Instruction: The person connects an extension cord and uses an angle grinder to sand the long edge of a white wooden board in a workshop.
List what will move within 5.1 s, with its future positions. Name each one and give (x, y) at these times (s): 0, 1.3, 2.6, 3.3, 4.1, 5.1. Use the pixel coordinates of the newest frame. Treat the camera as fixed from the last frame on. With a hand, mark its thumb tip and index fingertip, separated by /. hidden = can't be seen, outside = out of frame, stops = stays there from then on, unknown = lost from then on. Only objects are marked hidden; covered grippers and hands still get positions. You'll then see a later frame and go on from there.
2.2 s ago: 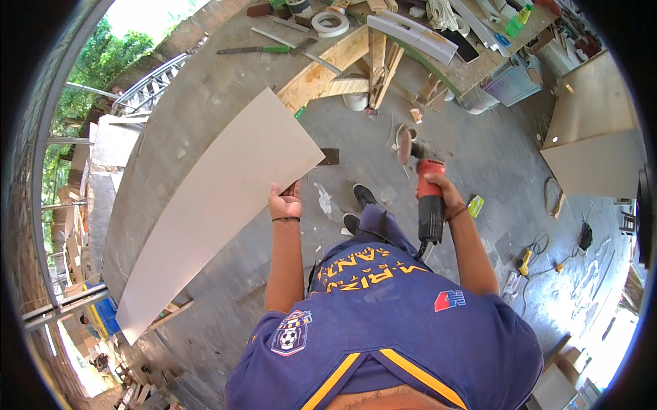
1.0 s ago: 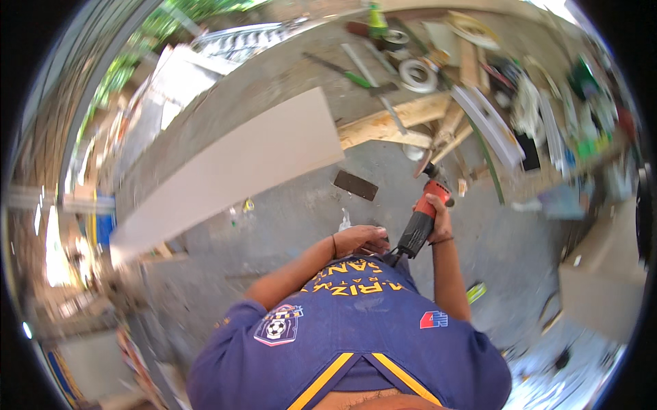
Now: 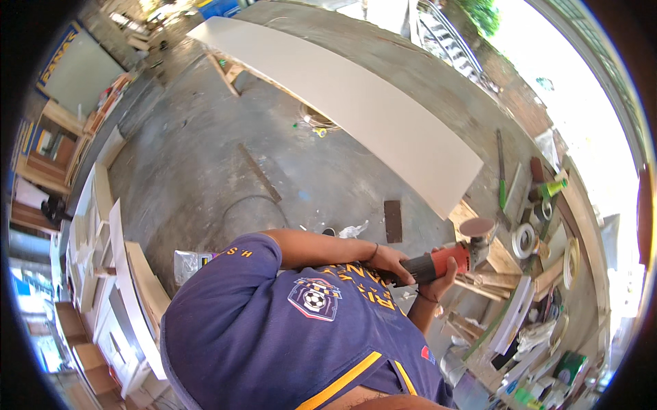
red and black angle grinder: (443, 261) (468, 242) (516, 184) (511, 179) (510, 181) (512, 189)
left hand: (409, 284)/(408, 280) (427, 267)/(432, 260) (389, 224)/(385, 224) (389, 220)/(381, 224) (391, 217)/(384, 224) (384, 221)/(378, 229)
right hand: (452, 260)/(452, 248) (466, 245)/(453, 238) (520, 182)/(508, 187) (518, 175)/(504, 177) (512, 181)/(504, 184) (506, 196)/(514, 194)

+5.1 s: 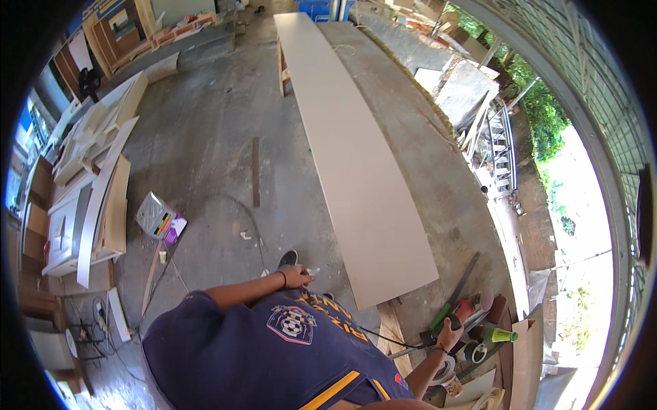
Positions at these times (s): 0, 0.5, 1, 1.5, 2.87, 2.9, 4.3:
left hand: (314, 278)/(307, 281) (287, 255)/(281, 261) (219, 282)/(221, 290) (236, 312)/(240, 320) (200, 235)/(202, 244) (193, 232)/(196, 241) (164, 244)/(169, 248)
right hand: (448, 318)/(459, 320) (446, 305)/(463, 310) (346, 182)/(364, 170) (314, 169)/(326, 153) (258, 127)/(259, 126) (257, 126)/(258, 125) (173, 170)/(177, 169)

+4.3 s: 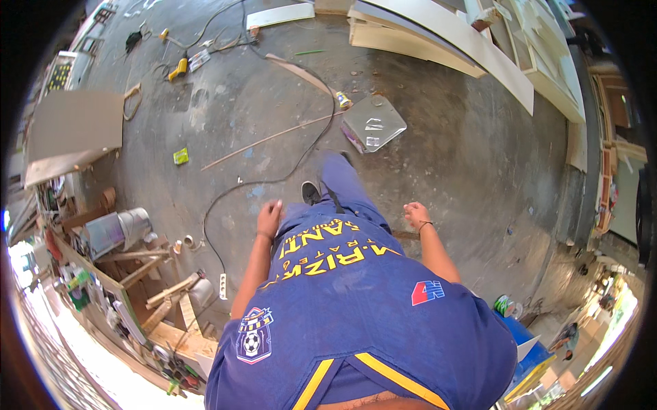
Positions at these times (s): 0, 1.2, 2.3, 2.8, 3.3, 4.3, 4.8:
left hand: (279, 203)/(279, 202) (384, 84)/(377, 82) (282, 201)/(288, 205) (218, 165)/(224, 168) (200, 177)/(209, 180) (152, 188)/(158, 185) (222, 85)/(225, 78)
right hand: (402, 206)/(404, 207) (433, 206)/(429, 206) (354, 79)/(355, 80) (293, 61)/(300, 62) (167, 53)/(171, 53) (150, 80)/(150, 81) (114, 125)/(117, 123)

